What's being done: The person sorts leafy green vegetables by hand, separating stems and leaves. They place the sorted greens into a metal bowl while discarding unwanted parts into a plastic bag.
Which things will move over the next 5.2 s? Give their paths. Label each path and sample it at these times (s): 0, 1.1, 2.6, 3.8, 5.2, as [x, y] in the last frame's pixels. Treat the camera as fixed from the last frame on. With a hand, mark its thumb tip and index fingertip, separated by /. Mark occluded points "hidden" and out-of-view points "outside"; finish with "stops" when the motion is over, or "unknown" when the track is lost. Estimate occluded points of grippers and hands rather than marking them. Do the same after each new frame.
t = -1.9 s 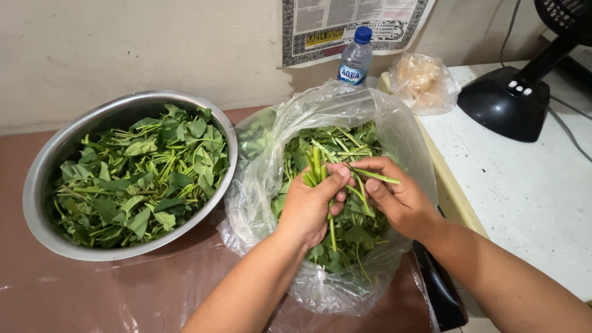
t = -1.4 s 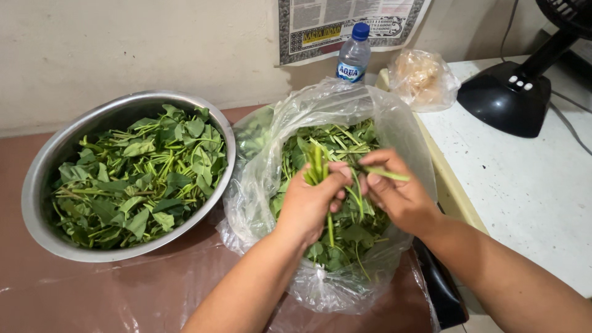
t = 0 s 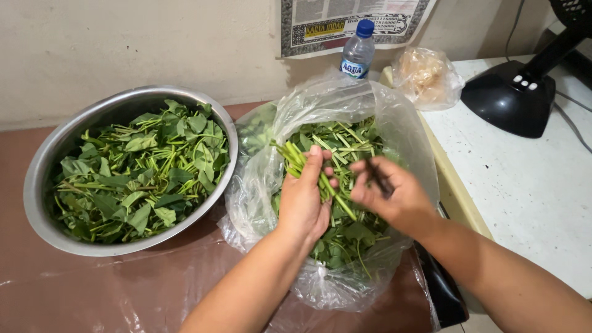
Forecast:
bunch of green stems: [310, 173] [328, 174] [298, 161] [311, 165] [315, 171]
small dark knife: [379, 179] [394, 154] [363, 178] [368, 174] [368, 174]
left hand: [313, 151]/[322, 156] [354, 178]/[350, 157] [321, 154]/[309, 134] [333, 162]/[329, 145] [328, 158]/[333, 147]
right hand: [357, 194]/[354, 172] [384, 171]/[382, 146] [366, 189]/[351, 166] [368, 184]/[354, 160] [365, 189]/[362, 162]

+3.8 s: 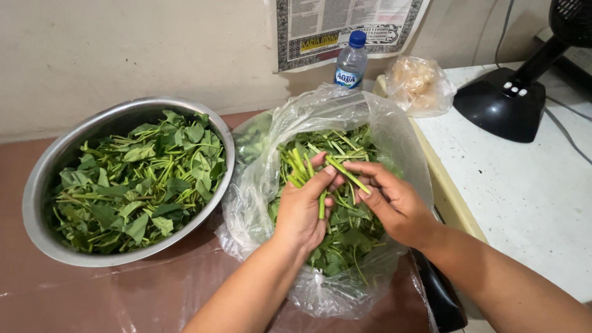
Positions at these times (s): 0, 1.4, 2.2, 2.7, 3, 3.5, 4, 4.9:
bunch of green stems: [306, 174] [310, 179] [310, 175] [302, 171] [290, 168] [291, 169] [302, 175] [307, 178]
small dark knife: [362, 182] [362, 182] [372, 184] [367, 169] [353, 184] stops
left hand: [327, 171]/[324, 154] [322, 167]/[327, 156] [319, 162]/[328, 158] [324, 165]/[323, 156] [311, 160]/[308, 148] [313, 163]/[311, 152] [322, 170]/[322, 158] [328, 172]/[326, 162]
right hand: [362, 192]/[348, 169] [359, 196]/[356, 170] [351, 196]/[346, 182] [370, 179]/[355, 163] [363, 193]/[342, 172] [361, 194]/[342, 172] [361, 193]/[345, 172] [357, 192]/[343, 172]

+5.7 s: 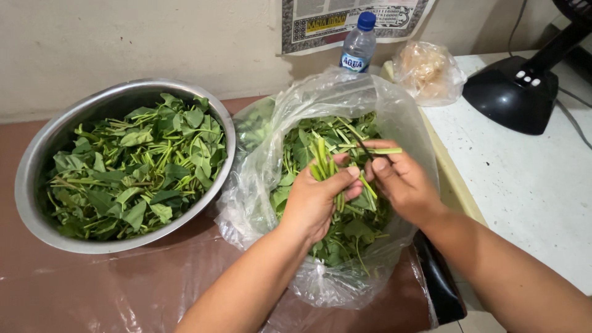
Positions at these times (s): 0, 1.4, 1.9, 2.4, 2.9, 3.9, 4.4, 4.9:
small dark knife: [369, 156] [372, 174] [375, 173] [369, 174] [369, 171] [388, 152] [384, 155] [399, 144]
left hand: [350, 171]/[347, 160] [328, 155]/[342, 144] [336, 167]/[349, 146] [336, 170]/[350, 146] [342, 172]/[354, 149] [332, 162]/[334, 139] [330, 157]/[337, 144] [354, 175]/[350, 146]
right hand: [377, 163]/[364, 147] [354, 188]/[350, 170] [359, 184]/[356, 164] [353, 190]/[352, 170] [353, 189]/[354, 176] [366, 169]/[374, 153] [368, 170]/[362, 163] [387, 161]/[380, 141]

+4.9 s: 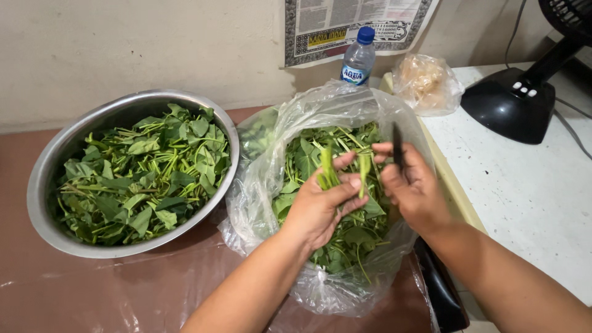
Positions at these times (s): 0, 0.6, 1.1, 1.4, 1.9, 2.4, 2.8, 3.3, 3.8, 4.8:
bunch of green stems: [329, 176] [301, 163] [301, 164] [304, 166] [317, 172] [326, 175] [320, 174] [319, 173] [326, 178] [319, 170]
small dark knife: [399, 154] [357, 180] [356, 180] [359, 179] [362, 175] [366, 179] [378, 167] [390, 163] [363, 193] [380, 172]
left hand: [354, 183]/[351, 155] [327, 164]/[315, 140] [327, 165]/[316, 142] [331, 168]/[320, 145] [344, 178]/[336, 154] [353, 183]/[350, 161] [347, 180]/[339, 159] [338, 167]/[338, 168] [322, 163]/[336, 167] [340, 167]/[334, 158]
right hand: [386, 170]/[379, 150] [365, 191]/[349, 167] [365, 191]/[351, 166] [364, 188]/[351, 168] [367, 186]/[355, 161] [369, 180]/[358, 161] [378, 172]/[368, 146] [373, 172]/[373, 160] [342, 211]/[345, 197] [364, 181]/[360, 183]

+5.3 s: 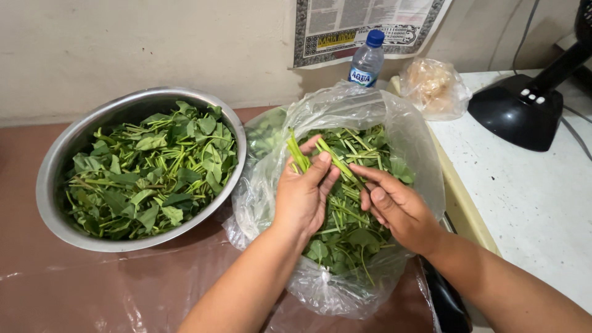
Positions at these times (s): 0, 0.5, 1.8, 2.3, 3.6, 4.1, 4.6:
bunch of green stems: [301, 159] [298, 159] [314, 168] [316, 170] [329, 168] [340, 181] [337, 176]
small dark knife: [364, 183] [362, 183] [367, 183] [367, 182] [385, 177] [382, 179] [397, 166]
left hand: [324, 157]/[316, 140] [322, 157]/[314, 138] [340, 170]/[330, 153] [341, 171]/[332, 154] [343, 167]/[347, 161] [338, 166]/[352, 158] [338, 165]/[350, 153]
right hand: [375, 191]/[354, 168] [373, 193]/[354, 168] [372, 191]/[358, 169] [372, 191]/[357, 169] [365, 196]/[366, 179] [363, 196]/[363, 188] [370, 186]/[378, 173]

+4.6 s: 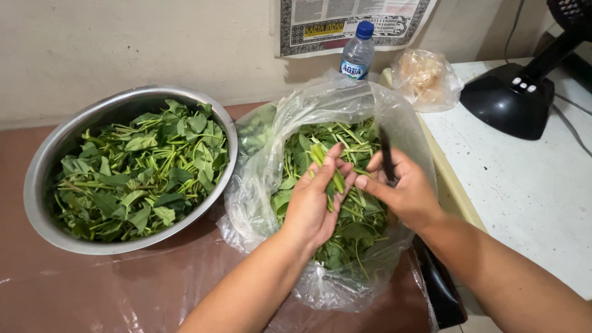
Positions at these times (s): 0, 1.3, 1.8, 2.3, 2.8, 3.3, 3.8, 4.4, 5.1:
bunch of green stems: [328, 172] [325, 172] [332, 183] [303, 162] [306, 164] [307, 162] [312, 165] [319, 169] [331, 182]
small dark knife: [388, 160] [393, 158] [395, 161] [363, 169] [353, 177] [354, 172] [359, 172] [361, 172] [369, 170]
left hand: [328, 160]/[340, 148] [336, 165]/[334, 156] [359, 191]/[350, 182] [317, 154]/[313, 150] [316, 153]/[306, 133] [317, 153]/[306, 132] [324, 156]/[318, 135] [334, 164]/[327, 143] [346, 177]/[344, 159]
right hand: [361, 180]/[369, 167] [373, 170]/[370, 163] [373, 171]/[372, 169] [370, 182]/[352, 158] [364, 190]/[347, 163] [364, 187]/[348, 161] [368, 186]/[350, 161] [363, 183]/[349, 162] [368, 179]/[355, 156]

